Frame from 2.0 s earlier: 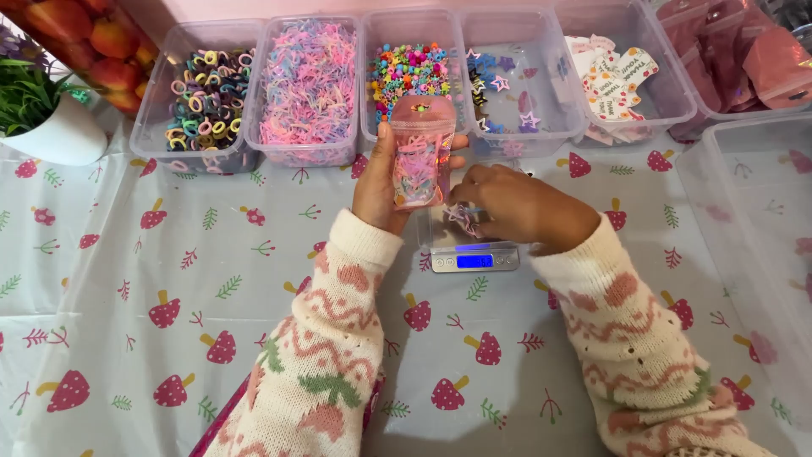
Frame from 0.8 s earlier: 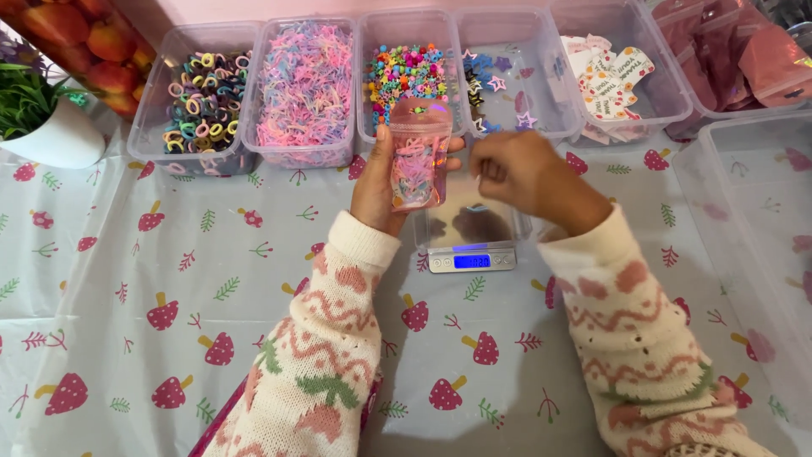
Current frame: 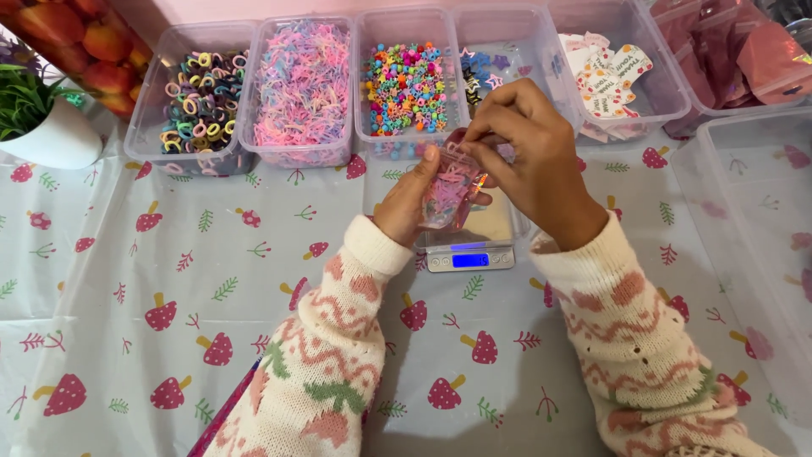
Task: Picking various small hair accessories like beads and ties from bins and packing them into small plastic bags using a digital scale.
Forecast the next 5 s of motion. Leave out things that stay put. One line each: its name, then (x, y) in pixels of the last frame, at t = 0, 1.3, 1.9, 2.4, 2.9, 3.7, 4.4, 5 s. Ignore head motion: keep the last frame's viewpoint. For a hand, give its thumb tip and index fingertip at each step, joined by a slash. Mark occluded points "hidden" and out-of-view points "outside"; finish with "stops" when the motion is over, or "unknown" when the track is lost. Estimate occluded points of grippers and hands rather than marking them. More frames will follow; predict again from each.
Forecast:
pink zip pouch with pastel elastics: (450, 184) (443, 168) (447, 170) (444, 175) (444, 174) (444, 175) (449, 176) (456, 182)
left hand: (432, 145)/(482, 163) (417, 135)/(460, 139) (421, 134)/(473, 147) (426, 135)/(464, 142) (423, 137)/(465, 138) (428, 130)/(470, 138) (431, 138)/(462, 125) (472, 184)/(477, 156)
right hand: (468, 134)/(468, 139) (474, 207)/(483, 209) (499, 136)/(502, 133) (480, 143)/(465, 139) (484, 144)/(459, 145) (479, 137)/(465, 129) (492, 136)/(466, 129) (459, 169)/(451, 111)

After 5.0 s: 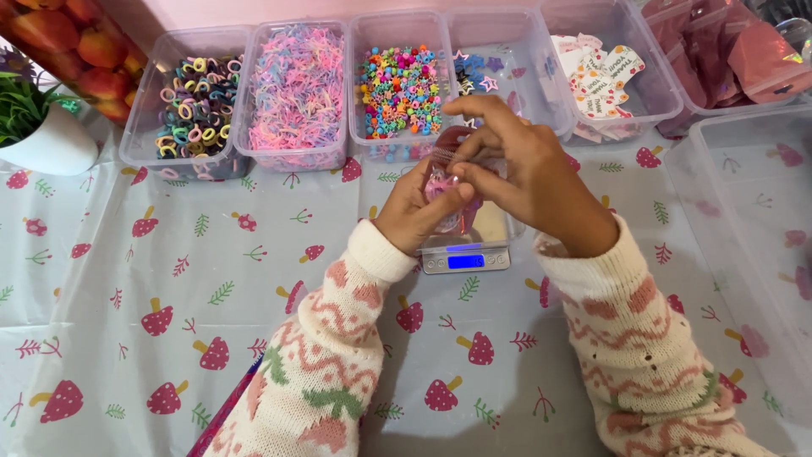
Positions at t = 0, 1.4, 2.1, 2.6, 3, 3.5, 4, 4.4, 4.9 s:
pink zip pouch with pastel elastics: (450, 184) (453, 182) (454, 187) (454, 188) (458, 193) (455, 192) (659, 193) outside outside
left hand: (466, 185)/(471, 158) (463, 176)/(465, 160) (439, 160)/(453, 149) (439, 160)/(451, 153) (450, 167)/(454, 182) (431, 160)/(433, 190) (364, 137)/(403, 143) (356, 147)/(391, 151) (354, 154)/(386, 153)
right hand: (453, 171)/(444, 113) (479, 159)/(456, 116) (477, 156)/(466, 116) (469, 160)/(465, 120) (461, 165)/(454, 122) (462, 159)/(450, 119) (686, 162)/(677, 141) outside outside

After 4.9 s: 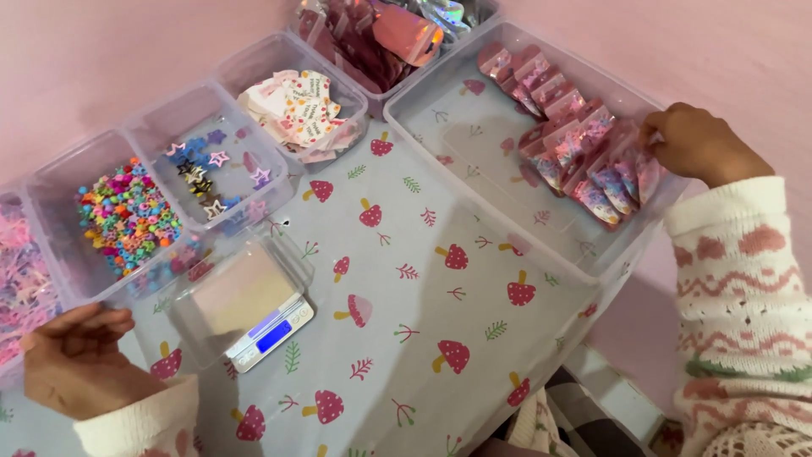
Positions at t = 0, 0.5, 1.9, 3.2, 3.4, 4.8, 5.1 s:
pink holographic zip pouch: hidden hidden outside (156, 255) (155, 254) (71, 262) (72, 318)
floral thank-you card: hidden hidden hidden hidden hidden (60, 145) (14, 283)
left hand: (38, 345)/(90, 313) (29, 348)/(91, 316) (38, 327)/(112, 303) (79, 203)/(155, 176) (110, 221)/(188, 208) outside/(72, 199) outside/(85, 250)
right hand: (660, 147)/(647, 146) (661, 116)/(634, 89) outside/(334, 1) (166, 218)/(165, 213) (143, 237)/(151, 234) (79, 123)/(43, 104) outside

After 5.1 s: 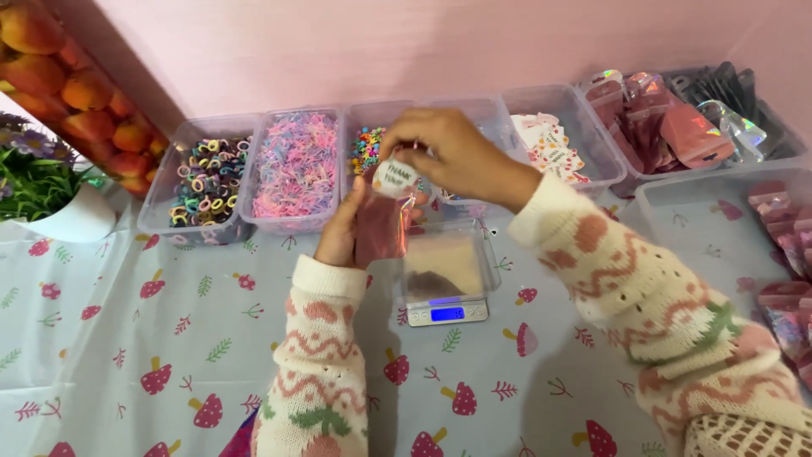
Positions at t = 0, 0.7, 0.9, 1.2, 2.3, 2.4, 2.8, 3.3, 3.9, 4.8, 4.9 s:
pink holographic zip pouch: (383, 216) (346, 214) (300, 205) (256, 209) (241, 210) (242, 209) (243, 208) (251, 208) (300, 204) (293, 204) (291, 204)
floral thank-you card: (395, 176) (338, 215) (298, 220) (261, 220) (248, 221) (249, 221) (250, 220) (257, 218) (303, 215) (295, 216) (294, 215)
clump of pastel elastic bands: hidden hidden hidden hidden hidden hidden (312, 165) (351, 166) (444, 245) (443, 268) (442, 267)
left hand: (361, 172)/(411, 176) (312, 179)/(345, 159) (259, 180)/(294, 162) (204, 199)/(255, 175) (185, 202)/(237, 176) (185, 203)/(238, 177) (187, 201)/(239, 176) (196, 195)/(249, 172) (256, 183)/(300, 167) (248, 184)/(293, 165) (246, 185)/(291, 166)
right hand: (396, 155)/(382, 157) (335, 188)/(297, 152) (314, 166)/(286, 136) (319, 163)/(304, 150) (309, 179)/(300, 179) (302, 171)/(295, 171) (298, 168)/(287, 162) (346, 162)/(334, 154) (442, 241)/(430, 236) (448, 242)/(435, 247) (449, 242)/(436, 245)

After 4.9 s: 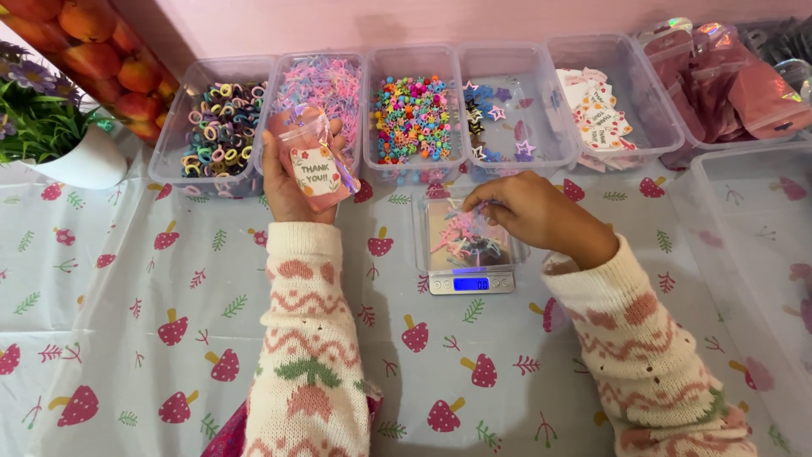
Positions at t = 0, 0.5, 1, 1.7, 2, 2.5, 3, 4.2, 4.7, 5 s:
pink holographic zip pouch: (311, 157) (307, 158) (303, 158) (291, 159) (263, 162) (262, 161) (273, 159) (361, 158) (392, 172) (379, 183)
floral thank-you card: (315, 170) (310, 171) (307, 171) (296, 170) (270, 173) (270, 172) (279, 170) (360, 175) (390, 188) (376, 199)
left hand: (264, 133)/(312, 115) (259, 134)/(306, 113) (254, 135)/(301, 114) (236, 138)/(282, 117) (192, 151)/(244, 124) (195, 156)/(246, 127) (211, 150)/(257, 121) (317, 126)/(369, 114) (347, 133)/(399, 117) (336, 154)/(387, 139)
right hand: (482, 208)/(467, 210) (482, 208)/(465, 207) (486, 208)/(466, 200) (480, 204)/(463, 201) (414, 150)/(401, 153) (313, 130)/(312, 133) (417, 164)/(410, 177) (510, 186)/(506, 181) (513, 194)/(510, 184) (505, 200)/(502, 183)

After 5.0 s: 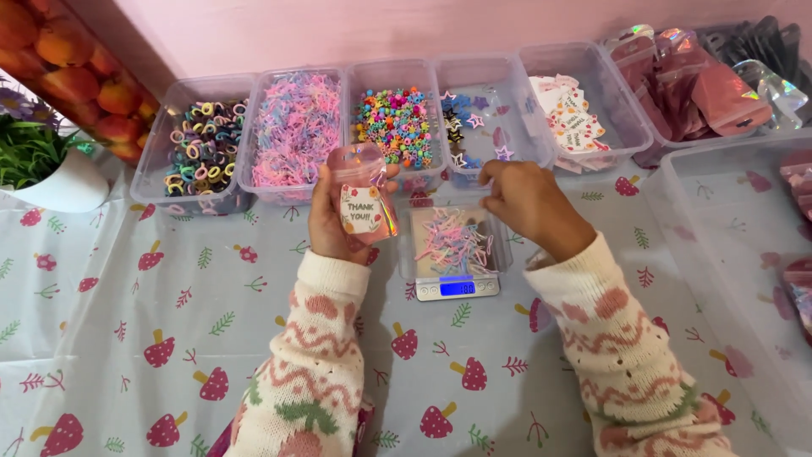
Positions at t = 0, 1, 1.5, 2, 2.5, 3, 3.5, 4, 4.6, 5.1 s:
pink holographic zip pouch: (363, 194) (401, 205) (430, 221) stops
floral thank-you card: (360, 209) (392, 221) (420, 233) (419, 230) (415, 235) stops
left hand: (319, 168)/(368, 151) (381, 171)/(422, 174) (433, 194)/(461, 197) (434, 176)/(456, 195) (434, 173)/(458, 184) (433, 174)/(460, 178) (426, 177)/(452, 180) (418, 177)/(449, 171) (417, 170)/(454, 173) (419, 170)/(456, 173)
right hand: (487, 205)/(484, 188) (463, 202)/(457, 196) (455, 189)/(438, 186) (460, 186)/(437, 190) (447, 203)/(435, 180) (436, 200)/(438, 173) (437, 194)/(431, 188) (443, 189)/(427, 164) (454, 176)/(449, 157) (440, 186)/(437, 182)

